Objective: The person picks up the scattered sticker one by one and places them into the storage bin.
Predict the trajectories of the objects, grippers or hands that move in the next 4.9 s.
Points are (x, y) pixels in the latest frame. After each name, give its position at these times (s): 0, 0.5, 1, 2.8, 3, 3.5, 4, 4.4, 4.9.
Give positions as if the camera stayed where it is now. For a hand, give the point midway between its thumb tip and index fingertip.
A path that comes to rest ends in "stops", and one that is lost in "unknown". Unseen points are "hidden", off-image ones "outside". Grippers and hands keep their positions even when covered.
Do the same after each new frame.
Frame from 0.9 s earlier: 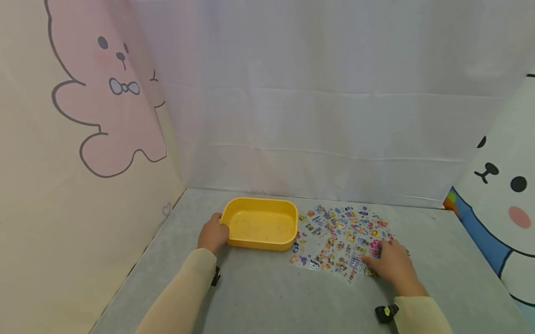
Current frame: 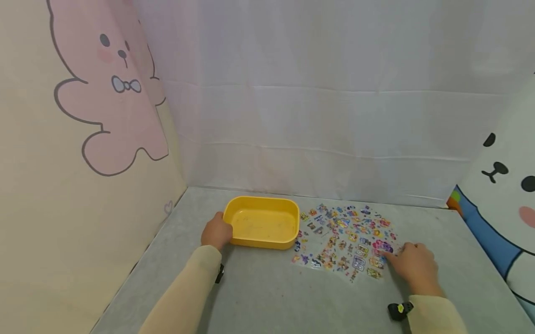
clear sticker sheet with pink and purple ponies: (380, 243) (388, 248) (388, 248) hidden (389, 249) (392, 245) (386, 238) (370, 236) (350, 228)
right hand: (395, 254) (411, 265) (412, 267) unknown

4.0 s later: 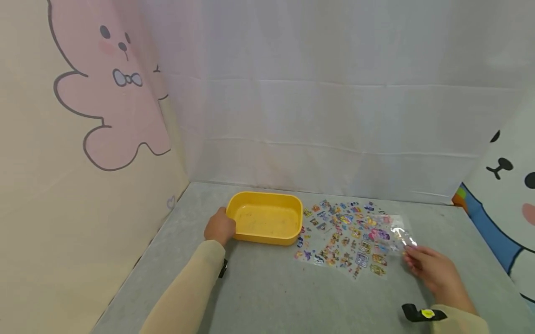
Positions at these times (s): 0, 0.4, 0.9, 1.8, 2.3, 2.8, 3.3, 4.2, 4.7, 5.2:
clear sticker sheet with pink and purple ponies: (390, 235) (373, 233) (354, 225) (314, 211) (285, 209) (263, 211) (262, 221) (258, 223) stops
right hand: (404, 247) (390, 246) (368, 242) (326, 227) (297, 221) (272, 219) (267, 228) (281, 229) (294, 229) (321, 235)

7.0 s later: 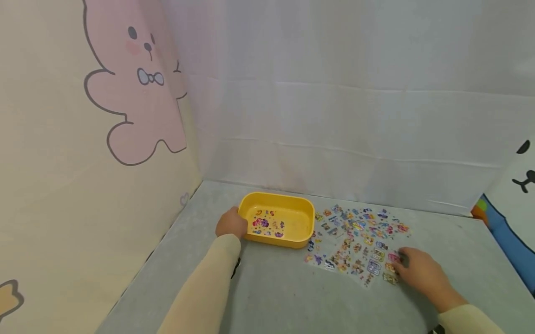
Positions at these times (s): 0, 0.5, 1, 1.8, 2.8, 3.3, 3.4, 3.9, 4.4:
clear sticker sheet with square picture stickers: (380, 260) (380, 260) (380, 260) (378, 258) (374, 255) (363, 244) (359, 241) (344, 222) (328, 211)
right hand: (396, 260) (397, 259) (397, 257) (396, 260) (394, 248) (385, 237) (382, 235) (361, 222) (348, 214)

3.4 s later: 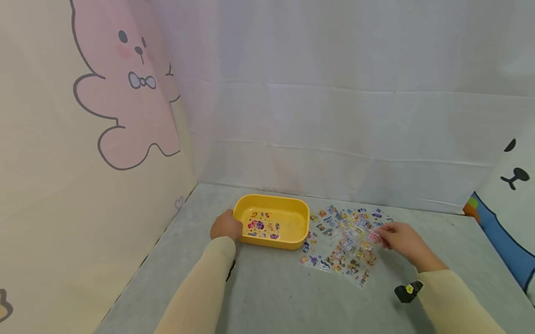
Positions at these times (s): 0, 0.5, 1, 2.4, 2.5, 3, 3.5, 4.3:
clear sticker sheet with square picture stickers: (354, 241) (339, 223) (322, 212) (286, 223) (286, 223) (268, 228) stops
right hand: (377, 234) (356, 222) (342, 214) (298, 223) (297, 224) (296, 225) (298, 224) (316, 237)

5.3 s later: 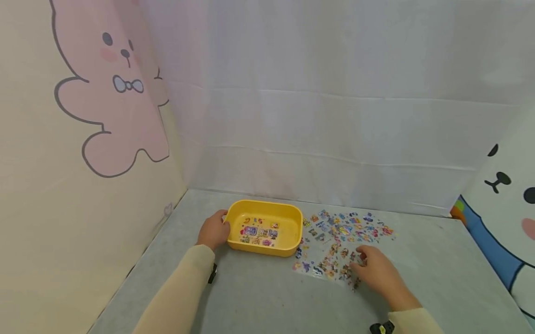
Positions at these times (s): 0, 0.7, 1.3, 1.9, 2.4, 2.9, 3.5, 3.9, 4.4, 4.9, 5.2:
clear sticker sheet with small brown cartoon figures: (342, 263) (344, 265) (343, 264) (344, 263) (343, 263) (343, 263) (341, 257) (337, 253) (329, 243) (316, 237) (306, 233)
right hand: (352, 258) (362, 266) (363, 265) (362, 266) (361, 266) (364, 260) (365, 254) (362, 252) (355, 246) (337, 243) (325, 239)

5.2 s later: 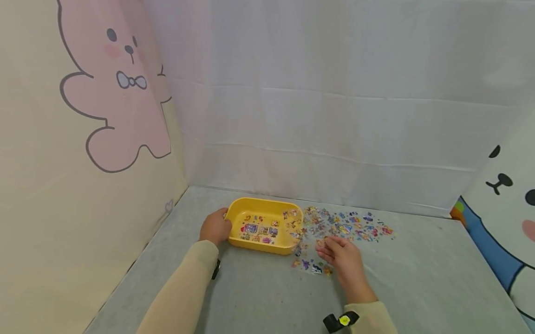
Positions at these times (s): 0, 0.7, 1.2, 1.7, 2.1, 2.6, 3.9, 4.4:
clear sticker sheet with small brown cartoon figures: (306, 231) (287, 210) (274, 215) (270, 227) stops
right hand: (325, 238) (304, 218) (291, 216) (283, 222) (287, 226) (292, 222) (323, 242) (323, 247)

